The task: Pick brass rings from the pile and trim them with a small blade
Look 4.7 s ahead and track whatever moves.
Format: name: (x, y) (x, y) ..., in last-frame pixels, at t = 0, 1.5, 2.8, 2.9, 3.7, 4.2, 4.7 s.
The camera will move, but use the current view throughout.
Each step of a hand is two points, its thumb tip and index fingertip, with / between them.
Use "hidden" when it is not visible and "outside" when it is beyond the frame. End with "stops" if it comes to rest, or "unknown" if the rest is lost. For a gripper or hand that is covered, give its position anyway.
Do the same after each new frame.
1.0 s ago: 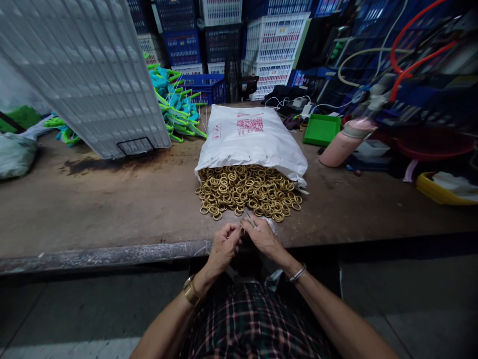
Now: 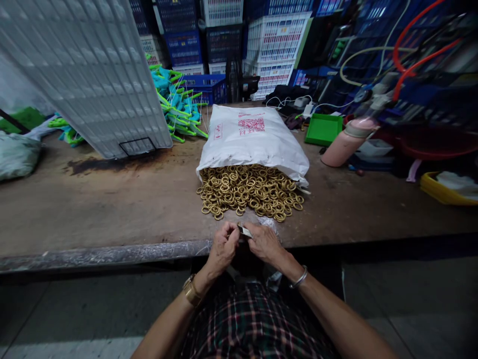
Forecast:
left hand: (240, 229)/(239, 234) (234, 230)/(234, 235) (237, 236)/(237, 238) stops
right hand: (253, 238)/(244, 232) (238, 226)/(240, 234) (239, 225)/(238, 231) (238, 225)/(238, 232) (238, 224)/(237, 232) (248, 240)/(244, 244) (251, 243)/(242, 241)

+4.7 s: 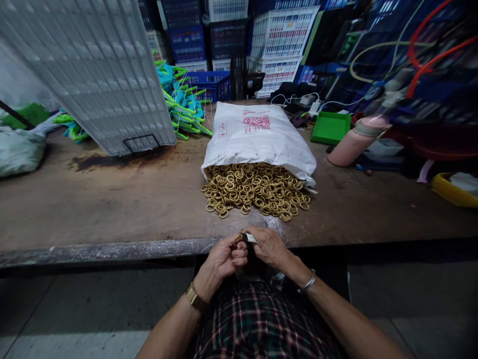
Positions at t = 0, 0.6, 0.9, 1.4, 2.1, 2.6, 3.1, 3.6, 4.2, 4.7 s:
small blade with white handle: (250, 238) (251, 221) (244, 211) (258, 209) (265, 218) (258, 221) (253, 232) (255, 223) (258, 214) (255, 230)
brass ring: (240, 237) (247, 241) (246, 247) hidden hidden hidden hidden hidden hidden hidden
brass ring: hidden hidden hidden (251, 211) (252, 222) (249, 225) (247, 229) (254, 234) hidden hidden
bunch of brass rings: hidden hidden (239, 257) (235, 243) hidden hidden hidden hidden (236, 249) (236, 243)
left hand: (243, 238)/(240, 241) (248, 241)/(248, 245) (246, 245)/(250, 243) (242, 223)/(239, 231) (251, 223)/(252, 228) (251, 227)/(250, 233) (248, 226)/(247, 230) (254, 232)/(253, 241) (244, 232)/(243, 228) (243, 227)/(242, 229)
right hand: (257, 242)/(247, 240) (256, 226)/(250, 223) (246, 213)/(245, 207) (253, 208)/(252, 214) (253, 217)/(257, 226) (250, 221)/(252, 231) (256, 235)/(249, 236) (259, 231)/(252, 225) (260, 216)/(259, 213) (253, 230)/(249, 227)

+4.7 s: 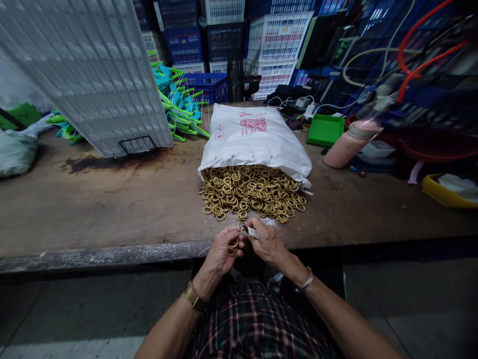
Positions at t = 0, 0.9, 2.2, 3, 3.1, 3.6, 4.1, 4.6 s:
small blade with white handle: (252, 232) (254, 224) (251, 224) (254, 221) (257, 221) (253, 222) (253, 223) (243, 236)
brass ring: (243, 229) (243, 234) (232, 232) hidden hidden hidden hidden hidden
brass ring: (242, 225) (242, 225) (242, 225) (243, 233) (243, 233) (240, 232) (240, 233) (236, 233)
bunch of brass rings: (233, 246) hidden (227, 248) (230, 246) (226, 239) hidden hidden hidden
left hand: (240, 230)/(239, 232) (245, 234)/(246, 240) (230, 227)/(232, 235) (236, 230)/(233, 235) (240, 232)/(238, 232) (241, 232)/(240, 237) (239, 232)/(240, 238) (237, 231)/(236, 236)
right hand: (250, 232)/(246, 229) (244, 226)/(248, 238) (249, 225)/(249, 224) (248, 225)/(246, 225) (247, 226)/(245, 225) (241, 226)/(244, 234) (244, 225)/(245, 235) (247, 239)/(240, 237)

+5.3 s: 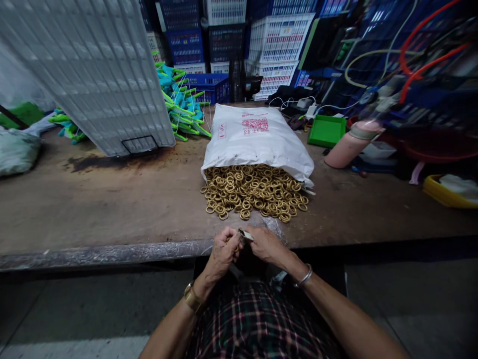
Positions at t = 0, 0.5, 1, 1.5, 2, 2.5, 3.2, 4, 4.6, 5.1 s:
small blade with white handle: (247, 235) (250, 213) (255, 212) (263, 213) (260, 215) (254, 222) (253, 219) (254, 221) (257, 225) (248, 231)
brass ring: hidden hidden hidden (251, 224) (247, 223) (244, 224) (245, 224) (245, 226) stops
bunch of brass rings: hidden (230, 250) (228, 247) (235, 229) hidden hidden hidden hidden (238, 241) (238, 240)
left hand: (241, 234)/(239, 243) (233, 229)/(237, 235) (232, 228)/(233, 234) (247, 226)/(249, 220) (246, 221)/(245, 226) (246, 224)/(245, 228) (248, 226)/(246, 231) (245, 227)/(244, 233) (244, 226)/(242, 229) (244, 227)/(242, 226)
right hand: (251, 239)/(246, 239) (249, 214)/(251, 214) (254, 213)/(252, 215) (252, 219)/(254, 218) (250, 214)/(253, 221) (245, 219)/(246, 227) (246, 219)/(249, 229) (246, 221)/(248, 231) (252, 225)/(252, 232) (254, 236)/(248, 230)

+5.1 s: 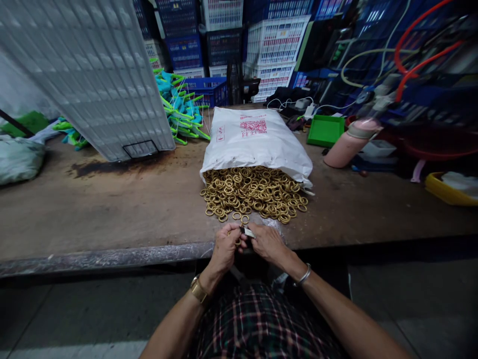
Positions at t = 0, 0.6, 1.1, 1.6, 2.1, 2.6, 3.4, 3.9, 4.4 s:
small blade with white handle: (248, 232) (252, 221) (255, 225) (254, 227) (253, 225) (253, 229) (251, 225) (244, 219) (241, 222)
brass ring: (242, 230) (244, 228) (242, 230) (242, 229) (241, 233) (240, 236) (244, 254) hidden hidden
bunch of brass rings: (238, 242) (236, 245) (234, 246) (234, 246) (234, 250) (234, 251) (236, 269) hidden hidden
left hand: (243, 229)/(241, 228) (240, 225)/(243, 232) (239, 228)/(236, 235) (244, 228)/(243, 233) (241, 233)/(241, 235) (239, 234)/(239, 237) (243, 249)/(237, 253) (249, 257)/(252, 257) unknown
right hand: (254, 237)/(248, 231) (246, 223)/(246, 235) (244, 223)/(245, 230) (244, 226)/(245, 229) (242, 226)/(244, 231) (247, 229)/(250, 237) (257, 230)/(253, 228) (245, 221)/(246, 217) (252, 222)/(246, 220)

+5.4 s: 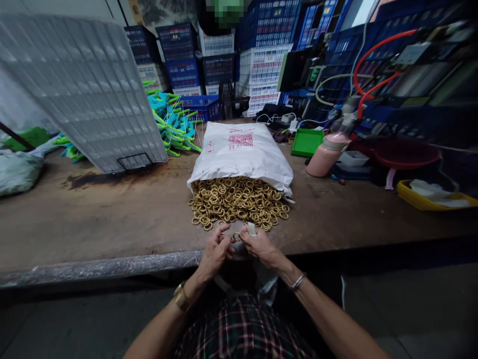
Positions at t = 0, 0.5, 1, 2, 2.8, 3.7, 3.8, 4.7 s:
small blade with white handle: (252, 229) (246, 240) (247, 236) (239, 248) (221, 226) (235, 236) (235, 236) (230, 251)
left hand: (233, 236)/(231, 228) (236, 246)/(238, 248) (237, 245)/(238, 252) (233, 244)/(231, 250) (215, 251)/(217, 253) (223, 246)/(225, 253) (223, 246)/(226, 252) (221, 245)/(222, 255)
right hand: (239, 231)/(242, 236) (238, 239)/(242, 248) (238, 238)/(239, 247) (244, 254)/(238, 251) (224, 231)/(222, 222) (226, 239)/(230, 251) (226, 239)/(230, 251) (235, 254)/(229, 251)

